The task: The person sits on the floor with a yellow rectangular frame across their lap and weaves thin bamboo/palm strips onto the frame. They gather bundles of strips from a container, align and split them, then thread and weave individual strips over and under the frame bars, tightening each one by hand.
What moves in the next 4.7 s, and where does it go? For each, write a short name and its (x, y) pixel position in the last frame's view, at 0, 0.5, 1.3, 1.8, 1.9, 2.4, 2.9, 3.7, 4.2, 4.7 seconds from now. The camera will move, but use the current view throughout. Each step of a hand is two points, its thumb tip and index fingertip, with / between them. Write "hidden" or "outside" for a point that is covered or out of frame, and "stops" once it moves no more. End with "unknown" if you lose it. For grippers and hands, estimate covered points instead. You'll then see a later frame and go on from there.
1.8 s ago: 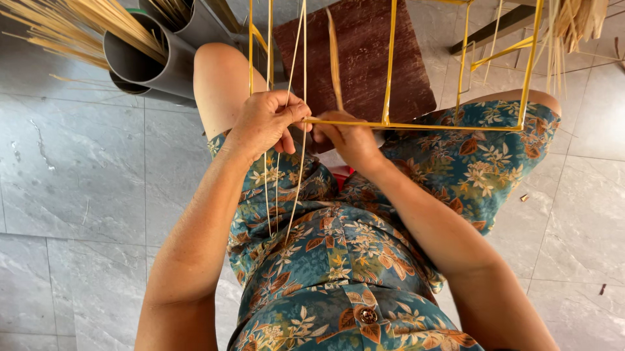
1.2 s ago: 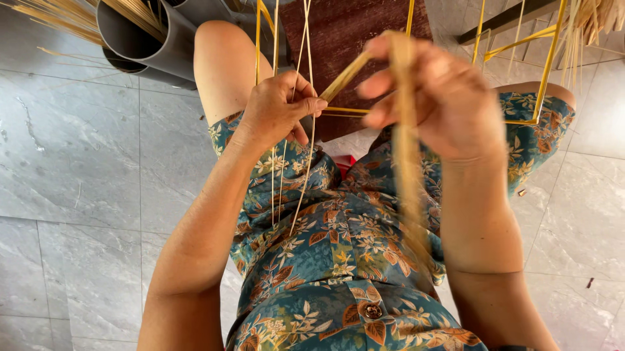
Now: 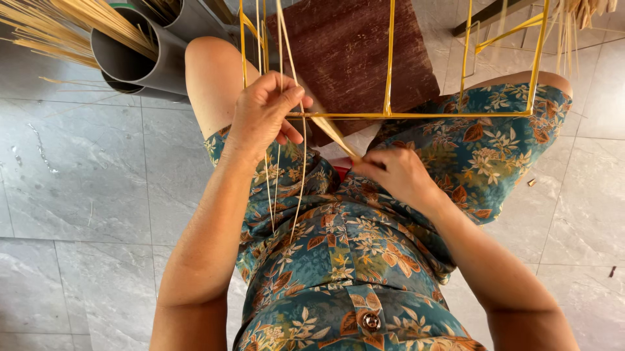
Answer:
yellow rectangular wire frame: (391, 47) (392, 49) (390, 13) (391, 14) (391, 14) (391, 14) (389, 13) (389, 11) (388, 6) (388, 38)
wide flat dried palm strip: (332, 133) (395, 75) outside outside outside outside outside outside outside (334, 36)
left hand: (300, 87)/(299, 95) (305, 107)/(303, 90) (319, 102)/(320, 110) (317, 103)/(318, 111) (317, 103)/(318, 110) (316, 104)/(318, 111) (317, 102)/(318, 110) (315, 101)/(318, 107) (311, 94)/(311, 103) (313, 92)/(312, 98)
right hand: (358, 164)/(361, 160) (402, 82)/(418, 71) outside outside outside outside outside outside unknown

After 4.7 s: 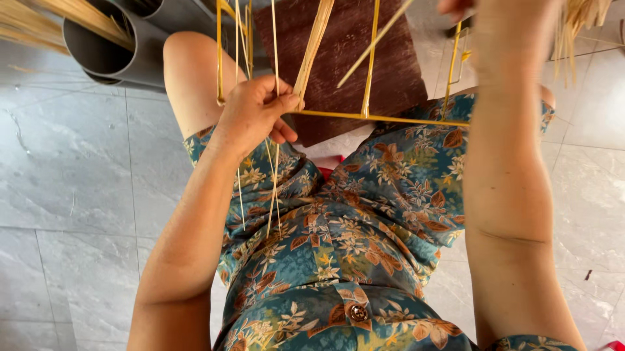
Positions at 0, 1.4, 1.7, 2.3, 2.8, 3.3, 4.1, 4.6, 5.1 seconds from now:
yellow rectangular wire frame: (371, 44) (368, 67) (368, 64) (370, 55) (369, 61) (369, 56) (370, 55) (372, 44) outside
wide flat dried palm strip: (316, 39) (302, 70) (306, 65) (302, 53) (323, 138) (309, 67) (334, 139) (340, 57) outside
thin bamboo strip: (376, 41) (297, 135) (297, 129) (297, 123) (298, 128) (297, 118) (299, 115) (294, 102) (288, 37)
left hand: (293, 96)/(293, 101) (293, 97)/(295, 86) (293, 96)/(302, 90) (292, 97)/(300, 98) (295, 96)/(298, 105) (305, 101)/(295, 107) (277, 95)/(279, 78) (308, 108)/(306, 100) (316, 99)/(314, 111)
right hand: outside (289, 175)/(296, 187) (292, 179)/(295, 189) (290, 100)/(288, 86) (333, 138)/(332, 151) (361, 93)/(336, 104) (351, 144)/(350, 155) (350, 12)/(356, 21) outside

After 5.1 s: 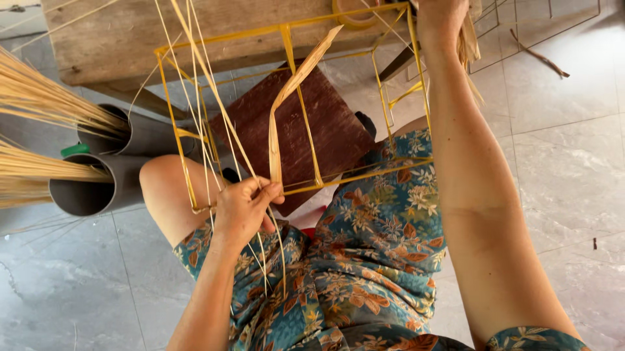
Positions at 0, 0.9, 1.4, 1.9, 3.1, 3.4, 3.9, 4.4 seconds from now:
yellow rectangular wire frame: (301, 105) (303, 104) (305, 107) (305, 105) (308, 124) (307, 130) (314, 132) (314, 132)
wide flat dried palm strip: (283, 96) (283, 94) (285, 95) (285, 95) (285, 117) (285, 123) (295, 120) (295, 120)
thin bamboo strip: (239, 146) (236, 139) (238, 141) (239, 142) (249, 159) (251, 170) stops
pair of thin bamboo strips: hidden hidden (422, 2) (433, 41) (295, 164) (286, 169) (347, 154) (363, 159)
left hand: (277, 184)/(279, 193) (276, 184)/(278, 193) (277, 184)/(279, 194) (277, 184)/(278, 195) (298, 191)/(308, 187) (302, 204)/(314, 201) (309, 240)/(317, 242) (298, 244)/(309, 245)
right hand: outside outside (433, 30)/(434, 28) (440, 21)/(436, 19) (301, 227)/(306, 227) (312, 220)/(305, 219) (360, 135)/(345, 133) (382, 105)/(364, 104)

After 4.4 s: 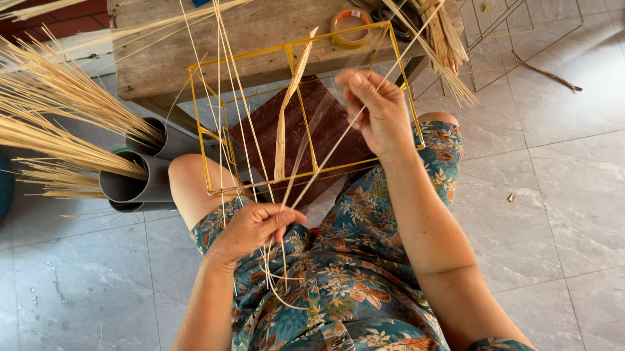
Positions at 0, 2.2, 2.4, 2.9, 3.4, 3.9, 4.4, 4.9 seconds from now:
yellow rectangular wire frame: (303, 109) (305, 129) (305, 131) (306, 134) (307, 136) (307, 136) (306, 134) (301, 133)
wide flat dried palm strip: (287, 99) (283, 138) (279, 143) (278, 145) (280, 147) (285, 144) (282, 141) (315, 191)
thin bamboo strip: (256, 141) (265, 181) (266, 184) (266, 190) (268, 195) (267, 195) (265, 193) (261, 192)
pair of thin bamboo strips: (344, 132) (297, 137) (289, 169) (285, 183) (285, 195) (287, 194) (284, 189) (283, 190)
left hand: (292, 212)/(303, 217) (276, 169)/(277, 171) (275, 166)/(276, 169) (273, 169)/(269, 164) (274, 171)/(273, 161) (274, 170)/(281, 162) (282, 168)/(285, 173) (289, 185)/(280, 176)
right hand: (353, 81)/(340, 83) (315, 94)/(309, 97) (288, 129)/(287, 135) (307, 163)/(306, 170) (283, 203)/(283, 213) (301, 189)/(294, 178) (284, 175)/(280, 172) (311, 190)/(315, 199)

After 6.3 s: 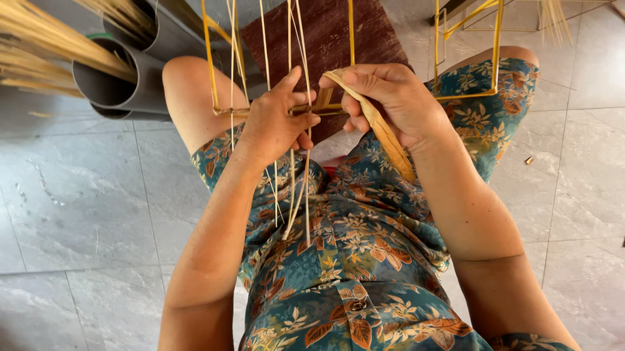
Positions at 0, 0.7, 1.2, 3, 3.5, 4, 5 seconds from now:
yellow rectangular wire frame: (352, 41) (348, 8) (348, 12) (351, 39) (347, 6) stops
wide flat dried palm strip: (376, 119) outside outside (314, 30) outside outside outside
thin bamboo strip: (291, 112) (268, 37) (265, 30) (279, 75) (270, 42) (271, 30) (266, 36)
pair of thin bamboo strips: (310, 109) (285, 50) (283, 44) (302, 75) (296, 54) (297, 44) (299, 42)
pair of thin bamboo strips: hidden hidden outside (330, 78) hidden hidden outside
left hand: (312, 120)/(295, 74) (324, 91)/(322, 100) (324, 92)/(323, 99) (318, 94)/(313, 97) (319, 91)/(317, 98) stops
right hand: (349, 73)/(328, 84) outside outside (330, 47)/(337, 43) unknown

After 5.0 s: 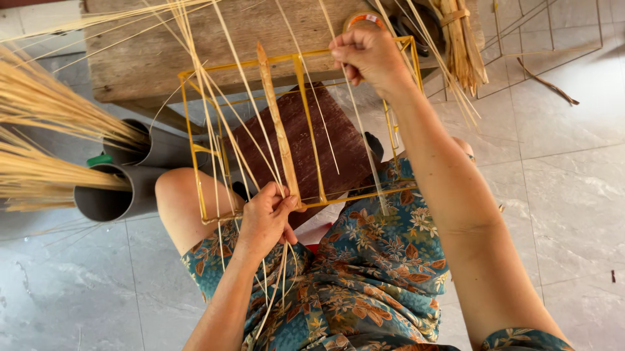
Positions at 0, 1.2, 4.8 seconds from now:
yellow rectangular wire frame: (310, 129) (310, 131) (318, 156)
wide flat dried palm strip: (278, 125) (276, 139) (289, 167)
thin bamboo strip: (242, 161) (246, 169) (262, 184)
pair of thin bamboo strips: (270, 161) (273, 172) (282, 181)
pair of thin bamboo strips: (347, 83) (325, 108) (322, 182)
left hand: (295, 196)/(291, 203) (273, 203)/(262, 180) (292, 193)/(289, 200)
right hand: (337, 48)/(336, 50) (312, 86)/(313, 96) (349, 140)/(340, 141)

